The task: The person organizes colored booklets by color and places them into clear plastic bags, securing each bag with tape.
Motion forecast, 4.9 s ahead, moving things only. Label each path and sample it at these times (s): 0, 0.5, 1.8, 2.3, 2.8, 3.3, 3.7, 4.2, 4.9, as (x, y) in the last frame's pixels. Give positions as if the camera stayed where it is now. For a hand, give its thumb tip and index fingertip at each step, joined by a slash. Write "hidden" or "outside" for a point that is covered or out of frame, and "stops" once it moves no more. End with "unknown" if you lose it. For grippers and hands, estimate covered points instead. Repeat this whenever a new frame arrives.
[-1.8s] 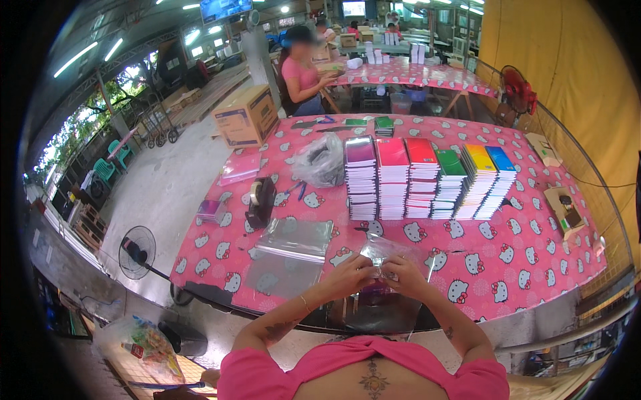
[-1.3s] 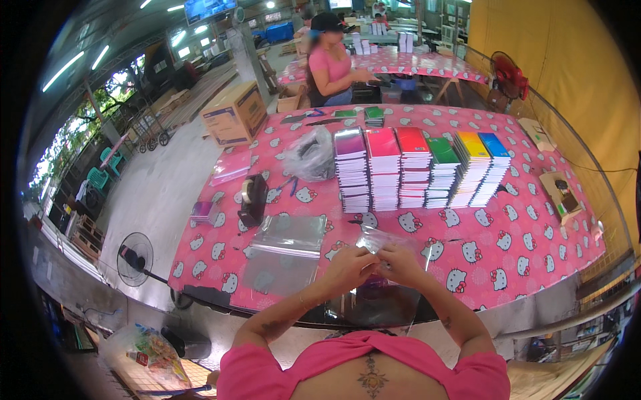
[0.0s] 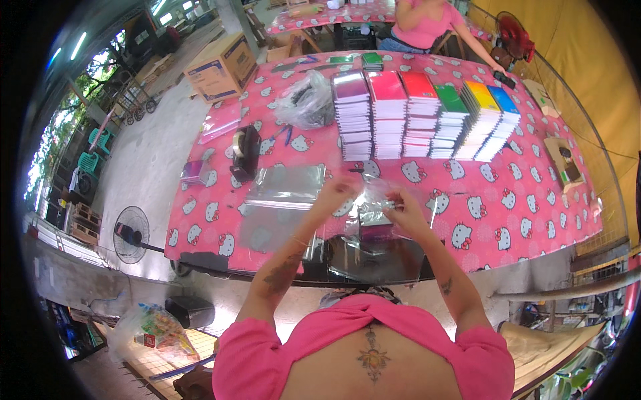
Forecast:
plastic-wrapped bundle of booklets: (376, 219) (380, 219) (367, 220) (377, 227) (374, 224) (375, 223) (376, 226) (376, 237) (371, 230)
left hand: (347, 190)/(343, 182) (234, 164)/(234, 165) (373, 204)/(374, 205) (384, 227)/(379, 199) (368, 238)/(353, 204) (254, 171)/(242, 166) (236, 165)/(237, 168) (243, 183)/(241, 182) (357, 220)/(363, 213)
right hand: (382, 211)/(385, 196) (390, 213)/(392, 198) (381, 213)/(386, 192) (386, 240)/(381, 237) (375, 242)/(381, 213) (371, 228)/(376, 206) (376, 214)/(379, 206) (365, 239)/(370, 233) (363, 236)/(376, 215)

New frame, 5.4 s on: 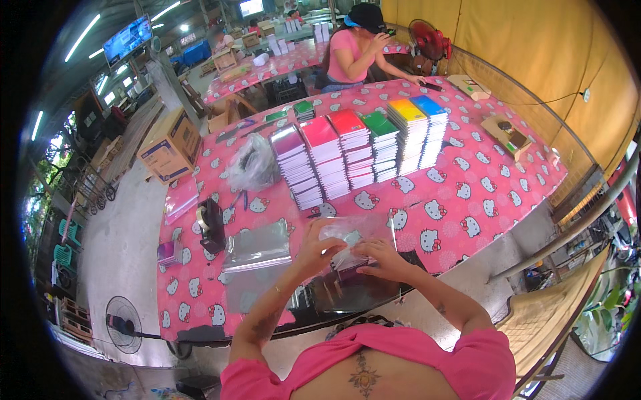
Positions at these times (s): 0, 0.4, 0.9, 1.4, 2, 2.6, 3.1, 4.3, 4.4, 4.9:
left hand: (339, 250)/(343, 244) (326, 253)/(331, 247) (346, 254)/(351, 247) (349, 245)/(332, 214) (340, 259)/(339, 245) (346, 253)/(339, 251) (296, 239)/(292, 233) (309, 247)/(309, 243) (344, 251)/(342, 244) (346, 230)/(341, 228)
right hand: (359, 274)/(353, 252) (357, 266)/(355, 248) (357, 284)/(344, 267) (353, 269)/(344, 251) (354, 270)/(340, 240) (352, 257)/(350, 242) (351, 256)/(351, 243) (357, 254)/(356, 238) stops

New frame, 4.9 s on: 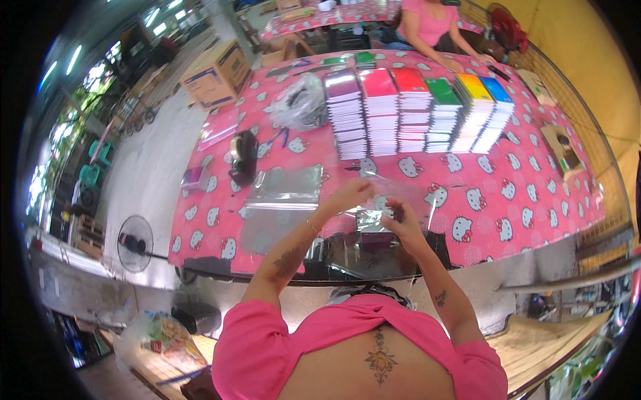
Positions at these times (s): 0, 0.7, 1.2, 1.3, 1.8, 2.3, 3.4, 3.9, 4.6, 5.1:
plastic-wrapped bundle of booklets: (375, 224) (359, 229) (240, 207) (229, 206) (192, 177) (193, 168) stops
stack of clear plastic bags: (280, 208) (280, 208) (280, 208) (280, 208) (280, 208) (280, 208) (294, 203) (301, 169) (306, 167) (306, 167)
clear plastic bag: (379, 248) (379, 248) (336, 242) (342, 237) (379, 218) (377, 220) (385, 207) (385, 207) (385, 207) hidden
clear plastic bag: hidden hidden hidden hidden hidden hidden hidden (304, 140) (298, 134) (326, 146)
left hand: (386, 192)/(382, 188) (357, 247)/(346, 217) (229, 211)/(241, 201) (219, 209)/(232, 200) (187, 179)/(192, 181) (190, 169)/(197, 176) (259, 173)/(242, 168) (259, 173)/(241, 169) (260, 174)/(241, 171) (254, 173)/(236, 172)
right hand: (389, 217)/(393, 200) (391, 206)/(378, 202) (340, 238)/(346, 216) (351, 243)/(357, 213) (390, 220)/(395, 193) (361, 240)/(364, 213) (327, 164)/(329, 161) (329, 122)/(329, 117) (319, 111)/(321, 108) (384, 108)/(380, 109)

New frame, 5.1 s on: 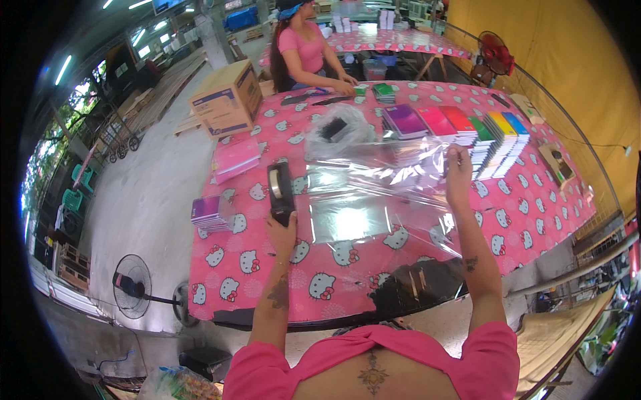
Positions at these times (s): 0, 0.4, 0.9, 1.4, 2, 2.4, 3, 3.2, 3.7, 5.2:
stack of clear plastic bags: (350, 205) (350, 205) (350, 205) (350, 205) (350, 205) (346, 194) (361, 223) (366, 224) (367, 219) (349, 194)
clear plastic bag: (396, 185) (440, 240) (447, 244) (432, 251) (448, 249) (450, 229) (441, 240) (442, 243) (446, 243) (433, 250)
left hand: (294, 213)/(268, 213) (402, 231)/(388, 213) (407, 244)/(400, 225) (402, 242)/(388, 225) (353, 207)/(344, 196) (317, 187)/(306, 187) (322, 227)/(329, 222) (329, 218)/(333, 216) (337, 210)/(335, 204) (389, 245)/(381, 234)
right hand: (454, 149)/(448, 149) (474, 202)/(474, 197) (468, 219)/(467, 215) (451, 229)/(453, 216) (461, 219)/(458, 210) (470, 206)/(465, 193) (468, 221)/(472, 207) (458, 214)/(462, 199) (455, 214)/(458, 197) (452, 210)/(455, 194)

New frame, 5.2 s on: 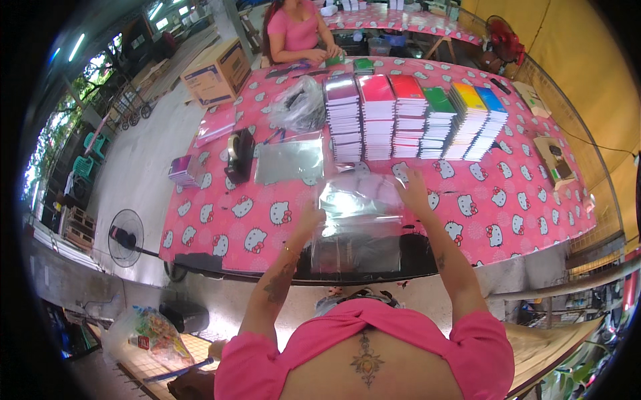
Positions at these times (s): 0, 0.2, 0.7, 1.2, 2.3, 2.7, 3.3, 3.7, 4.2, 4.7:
black tape dispenser: (238, 155) (238, 155) (238, 155) (238, 155) (241, 191) (247, 194) (259, 195) stops
clear plastic bag: (359, 222) (356, 221) (359, 216) (357, 225) (346, 220) (354, 221) stops
blue booklet: (490, 99) (490, 99) (490, 99) (490, 99) (490, 99) (490, 99) (509, 105) (480, 218) (546, 192) (546, 192)
yellow booklet: (469, 97) (469, 97) (469, 97) (469, 97) (469, 97) (469, 97) (480, 95) (477, 197) (522, 198) (522, 198)
green booklet: (438, 100) (438, 100) (438, 100) (438, 100) (438, 100) (438, 100) (438, 100) (438, 100) (437, 98) (468, 215)
red booklet: (406, 87) (406, 87) (406, 87) (406, 87) (406, 87) (406, 87) (406, 87) (406, 87) (414, 86) (465, 214)
left hand: (325, 213)/(322, 202) (324, 217)/(313, 203) (340, 218)/(332, 199) (326, 225)/(320, 209) (261, 205)/(240, 210) (294, 186)/(267, 173) (462, 115)/(466, 99) (440, 227)/(449, 215) (408, 106)/(409, 88) (443, 232)/(444, 214)
right hand: (395, 184)/(400, 167) (392, 218)/(399, 202) (386, 210)/(392, 194) (392, 217)/(390, 206) (381, 222)/(389, 208) (415, 193)/(429, 177) (501, 127)/(500, 115) (466, 211)/(461, 205) (440, 121)/(434, 109) (469, 201)/(471, 190)

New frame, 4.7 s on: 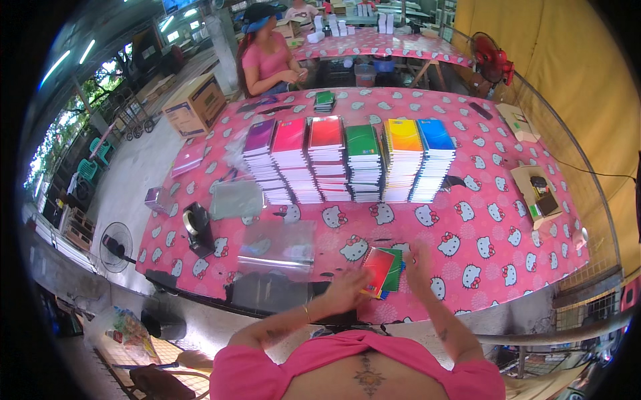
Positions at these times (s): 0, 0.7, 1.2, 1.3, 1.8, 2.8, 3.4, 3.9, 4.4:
yellow booklet: (371, 293) (390, 267) (398, 268) (398, 268) (398, 268) (398, 268) (398, 268) (398, 268) (380, 268)
red booklet: (376, 272) (363, 290) (370, 295) (370, 295) (370, 295) (370, 295) (370, 295) (370, 295) (367, 321)
red booklet: (327, 132) (327, 132) (323, 130) (332, 133) (393, 252) (365, 265) (365, 265) hidden hidden
pink booklet: (289, 135) (289, 135) (289, 135) (289, 135) (317, 151) (382, 270) (382, 270) (382, 270) (360, 323)
purple booklet: (259, 136) (259, 136) (259, 136) (259, 136) (259, 136) (261, 136) (297, 201) (371, 280) (371, 281)
green booklet: (362, 140) (362, 140) (362, 140) (362, 140) (362, 140) (362, 140) (361, 147) (387, 275) (372, 256)
left hand: (365, 283)/(368, 265) (369, 258)/(366, 254) (325, 150)/(325, 135) (334, 157)/(335, 142) (317, 187)/(322, 168) (254, 156)/(252, 147) (270, 174)/(273, 172) (375, 256)/(363, 245) (352, 283)/(345, 263)
right hand: (401, 252)/(405, 240) (394, 279)/(393, 266) (367, 169)/(367, 146) (356, 166)/(360, 139) (402, 252)/(409, 233) (410, 154)/(409, 126) (372, 177)/(365, 168) (409, 261)/(408, 255) (382, 268)/(380, 260)

